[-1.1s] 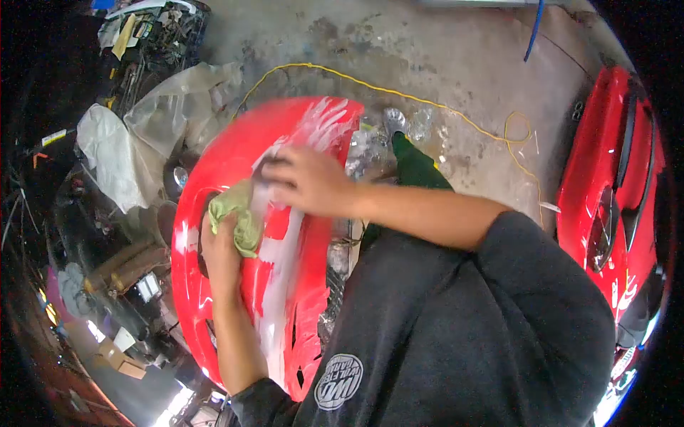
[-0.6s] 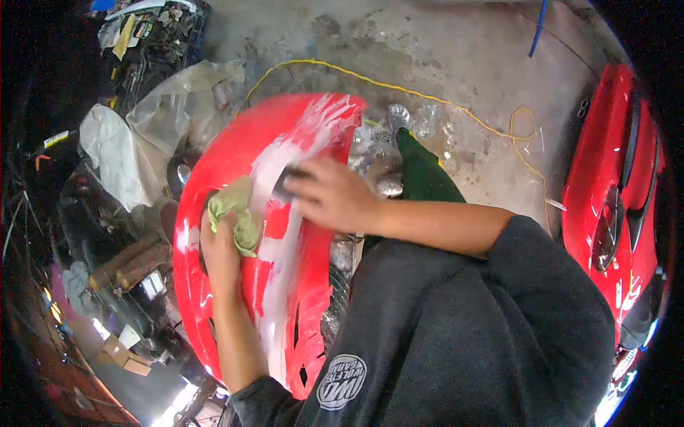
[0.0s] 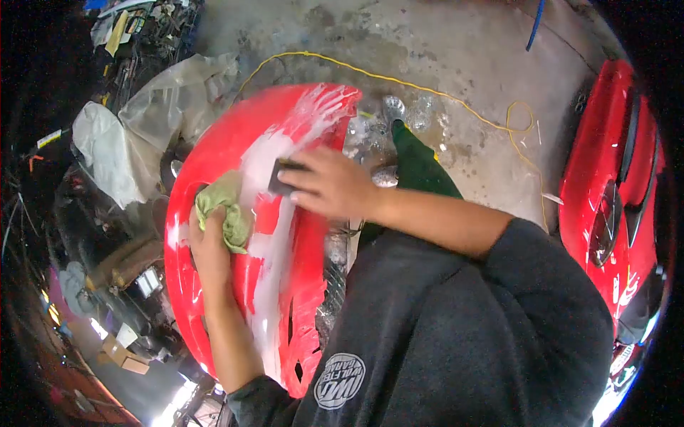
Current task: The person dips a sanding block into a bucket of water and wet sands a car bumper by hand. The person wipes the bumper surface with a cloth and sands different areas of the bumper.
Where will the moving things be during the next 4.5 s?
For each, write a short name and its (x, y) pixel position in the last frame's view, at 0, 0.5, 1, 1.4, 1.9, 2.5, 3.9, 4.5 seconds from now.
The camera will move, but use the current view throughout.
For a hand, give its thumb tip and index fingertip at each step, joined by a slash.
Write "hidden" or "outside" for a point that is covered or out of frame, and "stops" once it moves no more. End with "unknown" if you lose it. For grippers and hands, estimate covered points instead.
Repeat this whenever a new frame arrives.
black sanding block: (287, 177) (295, 152) (279, 217) (287, 160) (301, 162) (297, 129) (317, 130) (315, 138)
light green cloth: (226, 210) (226, 209) (226, 208) (227, 208) (226, 208) (227, 207) (244, 209) (246, 219)
left hand: (217, 207)/(216, 193) (217, 206)/(215, 193) (218, 209)/(216, 194) (222, 211)/(216, 194) (221, 208)/(218, 194) (221, 211)/(219, 196) (249, 218)/(231, 194) (243, 218)/(238, 210)
right hand: (299, 194)/(289, 172) (302, 172)/(295, 153) (302, 221)/(280, 213) (301, 180)/(287, 166) (305, 175)/(300, 152) (294, 141)/(298, 123) (317, 144)/(315, 127) (319, 153)/(314, 136)

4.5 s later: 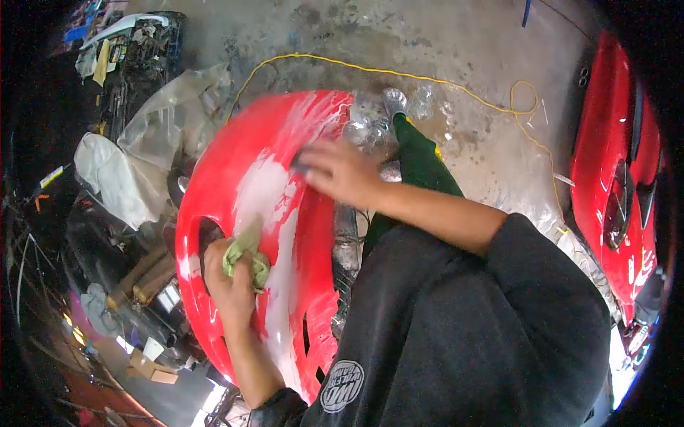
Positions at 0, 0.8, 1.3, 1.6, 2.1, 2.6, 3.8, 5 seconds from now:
black sanding block: (306, 162) (311, 137) (323, 174) (458, 58) (552, 63) (538, 46) (239, 14) (162, 125)
light green cloth: (247, 255) (248, 257) (245, 257) (287, 216) (354, 157) (368, 145) (260, 52) (185, 75)
left hand: (244, 255)/(238, 247) (241, 255)/(238, 246) (240, 255)/(233, 243) (274, 218)/(265, 207) (298, 167)/(320, 157) (314, 149)/(339, 156) (236, 55)/(237, 54) (168, 122)/(182, 123)
right hand: (312, 178)/(304, 159) (308, 149)/(307, 133) (330, 192)/(320, 167) (458, 67)/(452, 51) (542, 54)/(540, 50) (539, 48)/(535, 44) (231, 22)/(223, 22) (148, 103)/(130, 139)

